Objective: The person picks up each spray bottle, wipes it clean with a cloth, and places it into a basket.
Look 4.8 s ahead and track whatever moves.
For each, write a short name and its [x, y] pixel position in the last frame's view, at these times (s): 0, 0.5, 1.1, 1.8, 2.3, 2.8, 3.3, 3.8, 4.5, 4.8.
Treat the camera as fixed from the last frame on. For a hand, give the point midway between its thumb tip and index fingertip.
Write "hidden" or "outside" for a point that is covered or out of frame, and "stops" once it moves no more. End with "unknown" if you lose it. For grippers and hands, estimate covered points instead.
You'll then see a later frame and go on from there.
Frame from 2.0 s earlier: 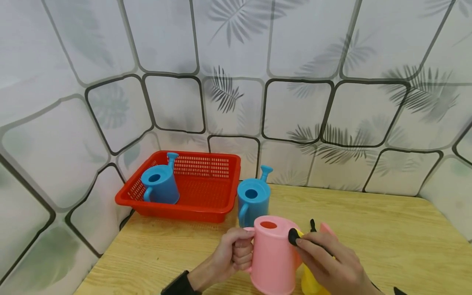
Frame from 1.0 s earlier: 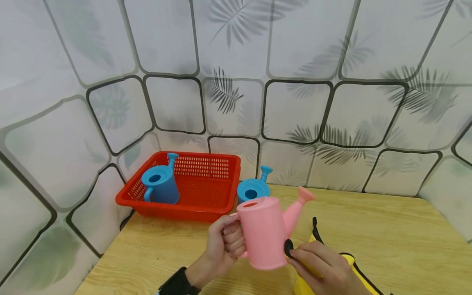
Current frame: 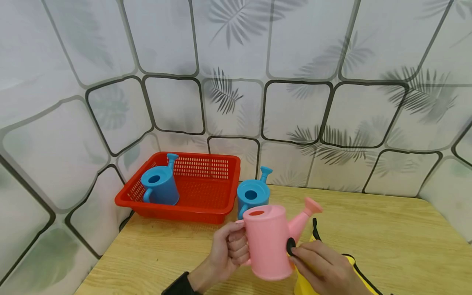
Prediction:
pink watering can: [268, 243] [275, 255] [278, 258] [272, 250] [272, 252] [270, 254] [271, 253] [271, 252] [267, 232] [267, 225]
yellow and black cloth: [307, 284] [308, 280] [312, 279] [310, 280] [319, 272] [319, 273] [313, 278] stops
left hand: [237, 231] [243, 239] [246, 242] [240, 235] [239, 237] [239, 238] [239, 238] [240, 239] [237, 228] [236, 224]
right hand: [291, 260] [298, 253] [303, 249] [300, 249] [315, 237] [315, 237] [305, 246] [298, 253] [304, 249] [304, 246]

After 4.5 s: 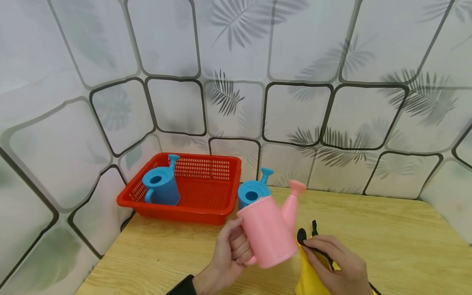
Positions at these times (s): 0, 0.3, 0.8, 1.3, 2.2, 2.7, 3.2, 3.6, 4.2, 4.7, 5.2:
pink watering can: [268, 233] [267, 225] stops
yellow and black cloth: [311, 278] [310, 277] [305, 277] [339, 270] [338, 270] [301, 277] [304, 274] [303, 274] [301, 275] [300, 277] [337, 272]
right hand: [304, 249] [304, 247] [296, 250] [280, 263] [278, 268] [294, 253] [302, 247] [302, 248] [299, 250] [291, 256] [274, 269]

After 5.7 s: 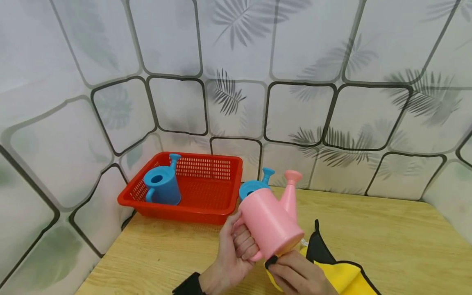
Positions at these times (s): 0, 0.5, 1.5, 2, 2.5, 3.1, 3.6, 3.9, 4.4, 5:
pink watering can: [271, 224] [271, 224] [270, 226] [269, 227] [269, 227] [268, 229] [268, 229] [268, 230] [245, 217] [198, 179]
yellow and black cloth: [334, 273] [338, 275] [302, 277] [300, 279] [341, 275] [333, 274] [342, 275] [300, 277] [309, 269] [308, 270]
left hand: [238, 223] [238, 222] [236, 224] [236, 225] [236, 226] [235, 227] [236, 228] [235, 229] [211, 216] [176, 187]
right hand: [269, 276] [279, 271] [300, 253] [295, 259] [284, 268] [272, 278] [288, 266] [301, 256] [318, 268] [318, 277]

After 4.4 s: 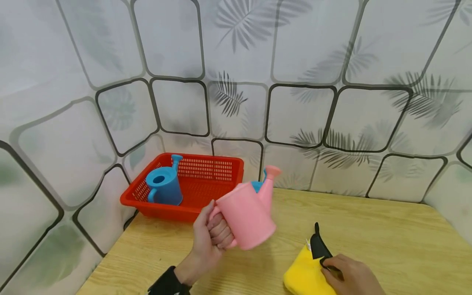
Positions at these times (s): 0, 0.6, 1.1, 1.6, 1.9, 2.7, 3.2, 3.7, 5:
pink watering can: [246, 216] [200, 179] [193, 178] [193, 184] stops
blue watering can: [257, 186] [257, 186] [257, 186] [257, 186] [257, 186] [257, 186] [257, 186] [257, 186] [263, 236]
yellow and black cloth: [310, 270] [309, 271] [309, 272] [309, 272] [309, 272] [309, 272] [309, 271] [307, 272] [404, 225]
left hand: [213, 215] [178, 186] [185, 185] [187, 190] [185, 193] [187, 198] [216, 202] [257, 236] [242, 223]
right hand: [319, 269] [319, 277] [317, 279] [317, 279] [318, 277] [315, 276] [315, 274] [313, 271] [417, 169]

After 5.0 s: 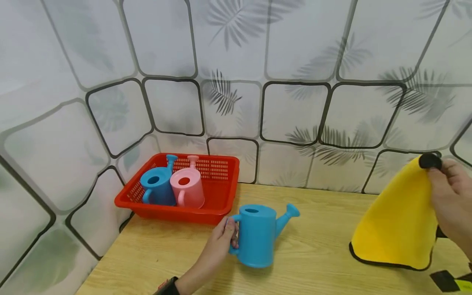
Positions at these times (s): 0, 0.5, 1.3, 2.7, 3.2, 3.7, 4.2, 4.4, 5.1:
blue watering can: [257, 236] [276, 236] [283, 253] [277, 236] [275, 236] [276, 253] [277, 257] stops
yellow and black cloth: [398, 221] [344, 248] [339, 273] [329, 237] [327, 235] [334, 239] [341, 237] stops
left hand: [237, 222] [250, 217] [258, 226] [249, 221] [247, 221] [251, 229] stops
right hand: [411, 165] [304, 203] [274, 223] [267, 288] [266, 284] [272, 253] [280, 238] [280, 237] [281, 244]

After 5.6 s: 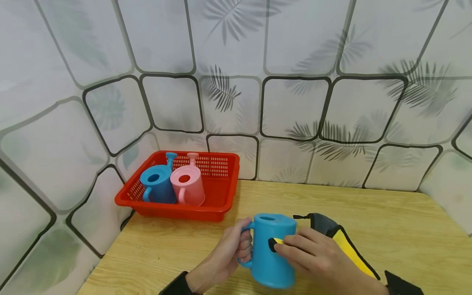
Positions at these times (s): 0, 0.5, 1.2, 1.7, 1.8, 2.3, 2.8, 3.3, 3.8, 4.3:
blue watering can: [273, 252] [268, 243] [267, 242] [268, 245] [269, 247] [271, 253] [271, 253] [270, 253] [262, 235] [258, 229]
yellow and black cloth: [340, 242] [331, 244] [327, 240] [327, 243] [329, 245] [333, 235] [322, 232] [319, 232] [322, 236] [322, 237]
left hand: [246, 230] [241, 224] [239, 224] [240, 226] [241, 227] [243, 231] [243, 231] [241, 231] [230, 222] [225, 218]
right hand: [279, 256] [274, 283] [275, 292] [276, 289] [276, 286] [285, 254] [292, 237] [292, 236] [284, 255] [283, 261]

